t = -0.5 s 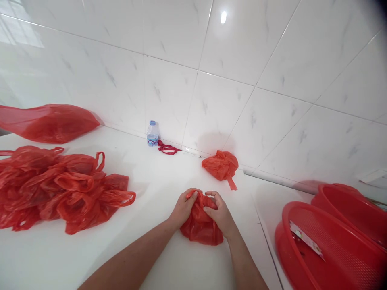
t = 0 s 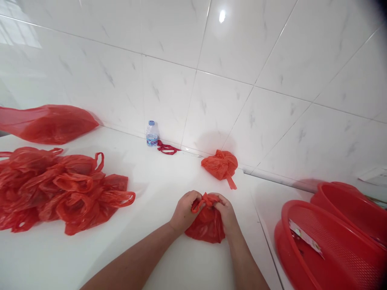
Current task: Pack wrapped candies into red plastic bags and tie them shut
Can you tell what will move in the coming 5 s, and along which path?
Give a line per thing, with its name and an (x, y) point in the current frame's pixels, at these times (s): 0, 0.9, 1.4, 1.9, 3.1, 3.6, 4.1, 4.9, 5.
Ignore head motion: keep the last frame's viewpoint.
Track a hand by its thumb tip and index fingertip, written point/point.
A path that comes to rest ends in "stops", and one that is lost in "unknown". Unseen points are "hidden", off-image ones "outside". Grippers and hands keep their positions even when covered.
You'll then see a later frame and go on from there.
small filled red plastic bag: (206, 221) (219, 226) (205, 229) (58, 159) (48, 180) (48, 180) (48, 180) hidden hidden
large red bag of spare bags: (53, 124) (53, 124) (53, 124) (53, 124) (53, 124) (56, 123) (81, 122) (181, 156) (200, 162)
left hand: (202, 202)/(201, 205) (223, 277)/(217, 256) (196, 234)/(200, 228) (27, 155)/(22, 145) (33, 127)/(14, 116) (40, 128)/(15, 108) (76, 114)/(70, 117) unknown
right hand: (213, 200)/(209, 197) (231, 198)/(231, 194) (214, 198)/(214, 195) (210, 202)/(210, 201) unknown

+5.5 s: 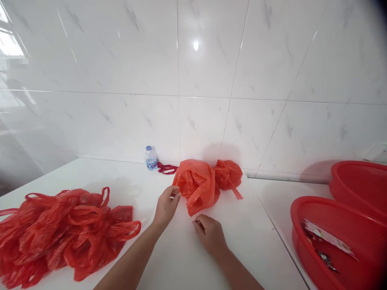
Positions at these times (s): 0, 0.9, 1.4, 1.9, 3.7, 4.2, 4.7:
large red bag of spare bags: (197, 183) (189, 180) stops
red plastic bag with handles: hidden hidden (208, 239) (204, 236) (212, 246) (218, 262) (214, 235)
right hand: (197, 223)/(196, 227) (197, 198)/(201, 186) unknown

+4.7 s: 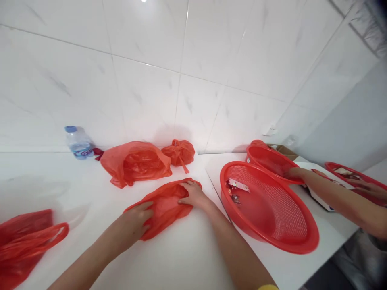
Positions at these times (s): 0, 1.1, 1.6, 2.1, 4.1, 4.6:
handful of small wrapped candies: (235, 197) (235, 197) (236, 188) (236, 180) hidden (181, 192)

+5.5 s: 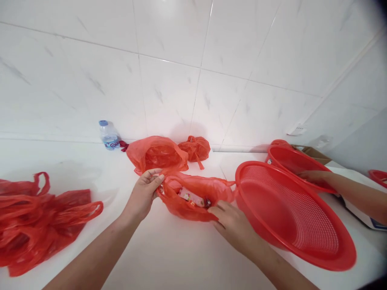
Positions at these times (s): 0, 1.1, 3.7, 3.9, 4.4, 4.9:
red plastic bag with handles: (193, 198) (175, 206) (190, 196) (196, 198) (191, 202) (181, 203)
left hand: (166, 174)/(163, 171) (160, 228)/(153, 207) unknown
right hand: (217, 216)/(211, 215) (238, 232)/(232, 214) (210, 194)/(208, 195) (219, 182)/(216, 178) (212, 182)/(205, 182) (189, 175)/(193, 183)

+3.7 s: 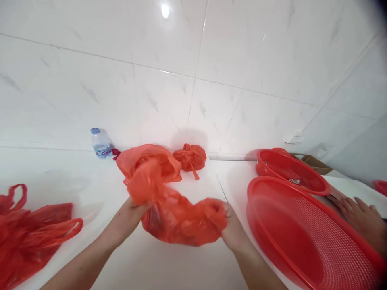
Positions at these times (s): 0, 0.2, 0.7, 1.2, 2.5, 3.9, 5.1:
red plastic bag with handles: (178, 215) (187, 215) (183, 220) (171, 221) (175, 228) (179, 225) (186, 218)
right hand: (202, 212)/(199, 213) (212, 197)/(210, 191) (207, 195)/(200, 195) (181, 188)/(185, 197) (170, 189)/(169, 197) (180, 196)/(175, 190) (205, 188)/(206, 188)

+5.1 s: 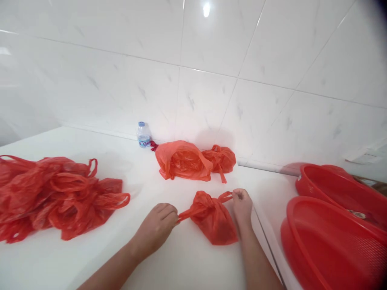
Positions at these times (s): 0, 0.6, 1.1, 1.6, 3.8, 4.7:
red plastic bag with handles: (213, 218) (201, 224) (1, 126) hidden (44, 174) (44, 174)
empty red plastic bag: hidden hidden hidden hidden (179, 175) (217, 185)
left hand: (177, 218)/(177, 225) (196, 238)/(203, 222) outside unknown
right hand: (235, 193)/(236, 193) (202, 210)/(202, 203) unknown

